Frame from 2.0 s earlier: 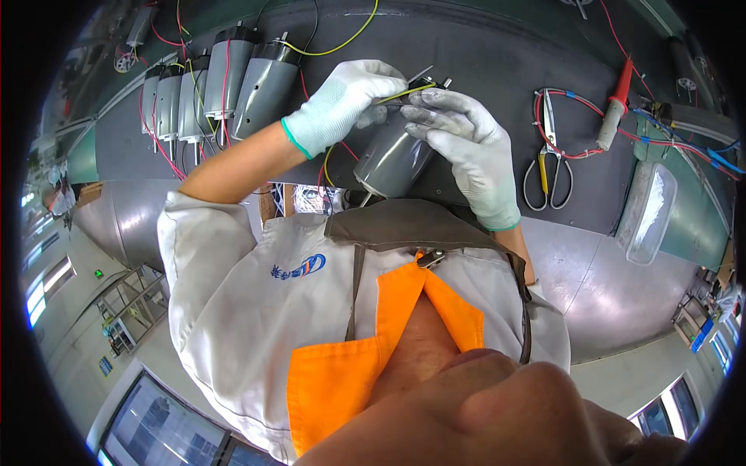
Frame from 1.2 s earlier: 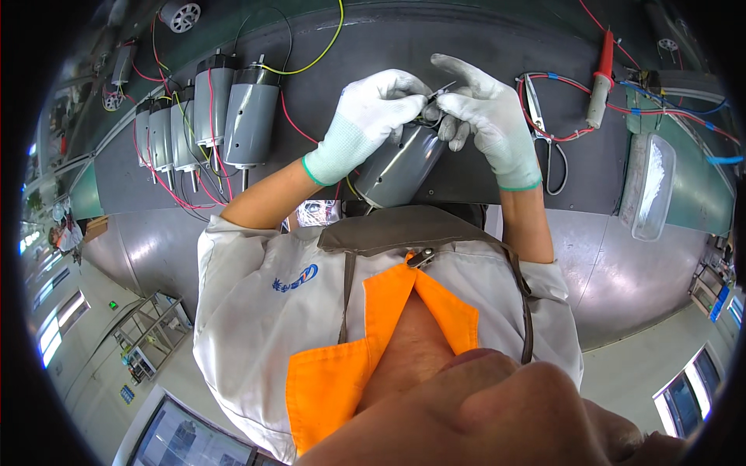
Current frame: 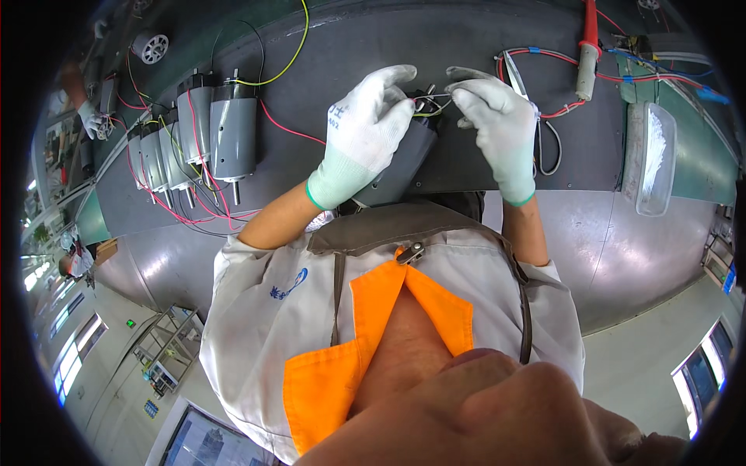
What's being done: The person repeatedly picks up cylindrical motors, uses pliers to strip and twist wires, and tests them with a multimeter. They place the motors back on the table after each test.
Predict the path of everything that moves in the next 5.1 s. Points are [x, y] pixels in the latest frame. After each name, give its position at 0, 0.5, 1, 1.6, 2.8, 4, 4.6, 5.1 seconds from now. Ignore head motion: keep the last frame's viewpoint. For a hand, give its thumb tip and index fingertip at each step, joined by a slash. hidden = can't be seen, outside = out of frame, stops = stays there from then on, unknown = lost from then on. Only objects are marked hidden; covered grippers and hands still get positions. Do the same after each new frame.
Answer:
gray cylindrical motor with wires: [399, 161] [402, 161] [397, 159] [392, 160] [388, 151] outside stops
scissors with yellow handle: [525, 103] [525, 103] [525, 103] [526, 175] [492, 132] stops
blue test lead with black clip: [612, 51] [612, 51] [612, 51] [612, 51] [612, 51] [454, 118] [401, 40] [394, 37]
white zip tie: [434, 97] [450, 74] [429, 93] [431, 58] hidden hidden hidden hidden
left hand: [405, 103]/[409, 73] [412, 117]/[419, 105] [402, 123]/[407, 106] [432, 38]/[446, 58] [381, 204]/[373, 124] [326, 34]/[362, 28] [330, 18]/[352, 9] [339, 19]/[367, 13]
right hand: [458, 91]/[452, 85] [474, 47]/[448, 49] [424, 34]/[408, 41] [527, 213]/[544, 174] [415, 137]/[420, 145] [451, 107]/[444, 111] [397, 56]/[393, 35] [394, 46]/[390, 32]

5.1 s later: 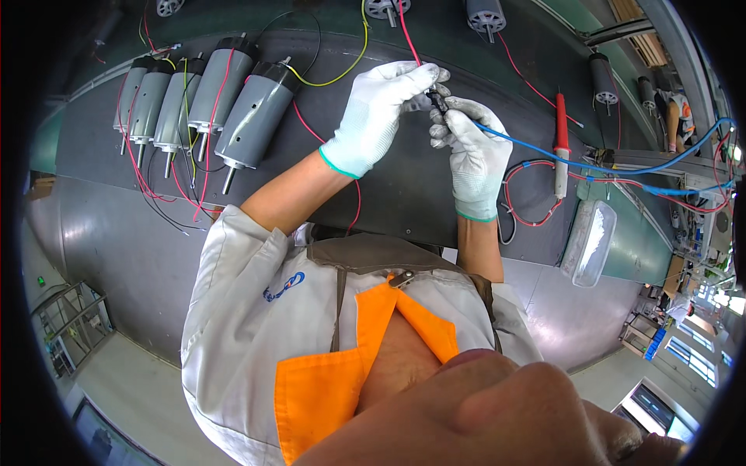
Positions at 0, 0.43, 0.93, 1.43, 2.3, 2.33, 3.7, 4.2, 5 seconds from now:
gray cylindrical motor with wires: [485, 14] [485, 14] [485, 14] [485, 14] [485, 14] [485, 14] [391, 143] [419, 163] [412, 176]
red and gray test probe: [562, 146] [563, 130] [469, 71] [474, 71] [579, 190] stops
blue test lead with black clip: [439, 103] [403, 95] [419, 103] [415, 101] [572, 151] stops
left hand: [426, 71]/[440, 76] [382, 60]/[398, 59] [390, 62]/[411, 65] [390, 59]/[411, 61] [195, 25]/[175, 19] [222, 33]/[203, 21] [360, 117]/[349, 102] [397, 95]/[357, 130] [371, 120]/[359, 123]
right hand: [453, 113]/[449, 100] [543, 145]/[558, 133] [505, 91]/[493, 80] [510, 100]/[511, 83] [429, 100]/[442, 93] [425, 82]/[438, 66] [462, 107]/[465, 84] [251, 202]/[255, 188] [595, 212]/[597, 213]

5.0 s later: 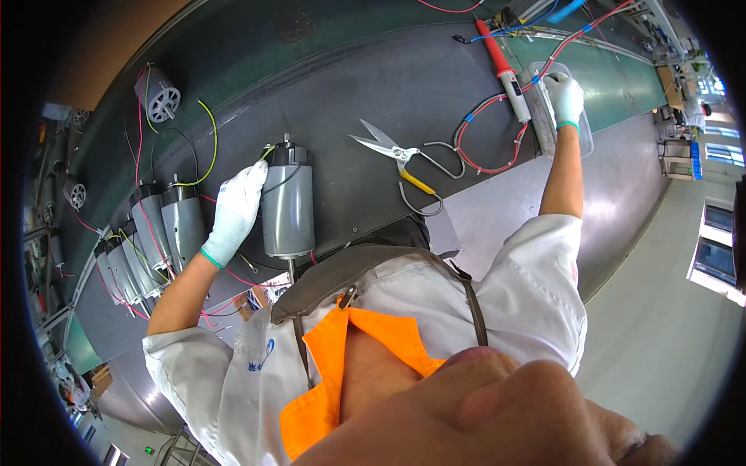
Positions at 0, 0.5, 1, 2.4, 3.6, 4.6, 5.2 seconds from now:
gray cylindrical motor with wires: [288, 202] [282, 208] [286, 217] [310, 206] [309, 210] [270, 231] [252, 67]
scissors with yellow handle: [403, 157] [403, 157] [403, 157] [403, 157] [402, 172] [388, 167] [385, 144]
white zip tie: hidden [410, 126] [261, 185] [318, 124] [336, 99] [215, 286] hidden
left hand: [260, 168]/[261, 173] [258, 164]/[249, 203] [247, 154]/[263, 189] [283, 161]/[279, 143] [312, 156]/[305, 128] [225, 278]/[228, 258] [236, 65]/[207, 63]
right hand: [545, 77]/[548, 77] [433, 93]/[419, 85] [289, 192]/[277, 185] [332, 100]/[326, 100] [431, 188]/[425, 148] [414, 156]/[413, 123] [273, 73]/[276, 57]

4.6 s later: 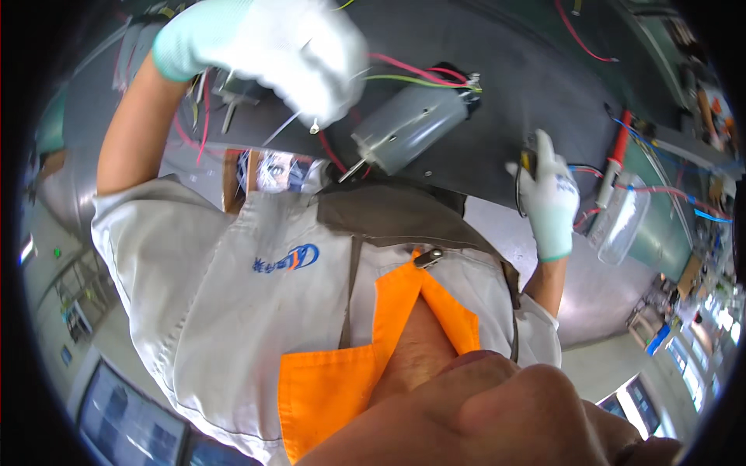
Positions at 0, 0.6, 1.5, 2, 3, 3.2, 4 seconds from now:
gray cylindrical motor with wires: [414, 122] outside hidden hidden outside stops
scissors with yellow handle: [528, 161] [526, 141] stops
red and gray test probe: [614, 161] [614, 161] [614, 161] [614, 161] [621, 154] [601, 136] outside
blue test lead with black clip: [611, 113] [611, 113] [517, 90] [498, 41] [450, 12] stops
left hand: [318, 127]/[324, 106] outside outside/[495, 11] outside outside outside outside
right hand: [520, 160]/[542, 137] outside [515, 83]/[507, 55] [517, 45]/[512, 1] [609, 164]/[621, 170] [600, 155]/[613, 147] [525, 21]/[526, 3]

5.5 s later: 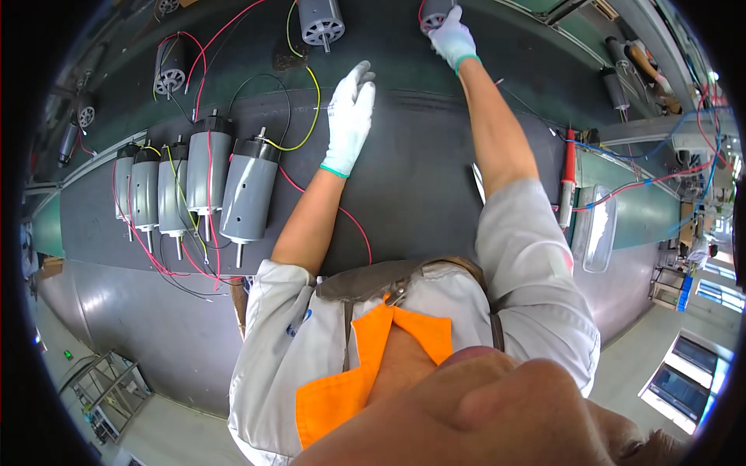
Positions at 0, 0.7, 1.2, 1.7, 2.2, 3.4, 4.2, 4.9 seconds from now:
gray cylindrical motor with wires: [437, 14] [364, 191] [360, 193] [377, 206] [355, 241] [363, 239] [368, 242] [373, 243]
white zip tie: hidden hidden hidden hidden hidden [385, 174] [394, 168] [401, 175]
left hand: [369, 85]/[365, 66] [330, 169]/[333, 165] [380, 149]/[344, 182] [399, 161]/[386, 159] [358, 200]/[363, 192] [376, 182]/[370, 177] [380, 181]/[383, 179] [390, 189]/[392, 185]
right hand: [431, 32]/[458, 12] [422, 159]/[411, 118] [294, 290]/[278, 282] [603, 206]/[604, 205] [620, 207]/[622, 201] [414, 192]/[403, 173] [419, 194]/[408, 172] [425, 203]/[425, 187]

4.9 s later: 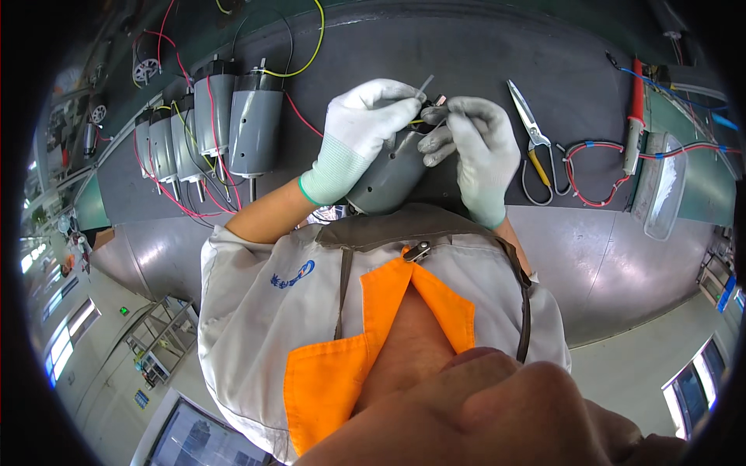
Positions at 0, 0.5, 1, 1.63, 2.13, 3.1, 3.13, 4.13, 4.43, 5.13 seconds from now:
gray cylindrical motor with wires: [392, 168] [394, 169] [405, 168] [411, 167] [410, 169] [416, 173] [415, 174] [395, 177] [389, 171] [389, 171]
scissors with yellow handle: [537, 139] [537, 139] [537, 139] [537, 139] [537, 139] [537, 139] [537, 139] [511, 163] [534, 161] [519, 134]
white zip tie: [424, 87] [433, 104] [434, 108] [469, 103] [487, 109] [450, 109] [448, 108] [469, 73] [444, 75] [351, 124]
left hand: [411, 104]/[416, 100] [414, 111]/[420, 101] [414, 114]/[426, 91] [419, 129]/[422, 117] [426, 133]/[423, 125] [430, 137]/[432, 126] [425, 137]/[427, 126] [452, 102]/[450, 94] [462, 71]/[453, 55] [374, 92]/[366, 78]
right hand: [456, 121]/[456, 102] [453, 108]/[465, 65] [456, 112]/[450, 97] [504, 92]/[495, 87] [439, 160]/[438, 102] [477, 116]/[456, 105] [475, 113]/[452, 105] [508, 197]/[520, 168] [518, 205]/[540, 162] [495, 162]/[519, 119]

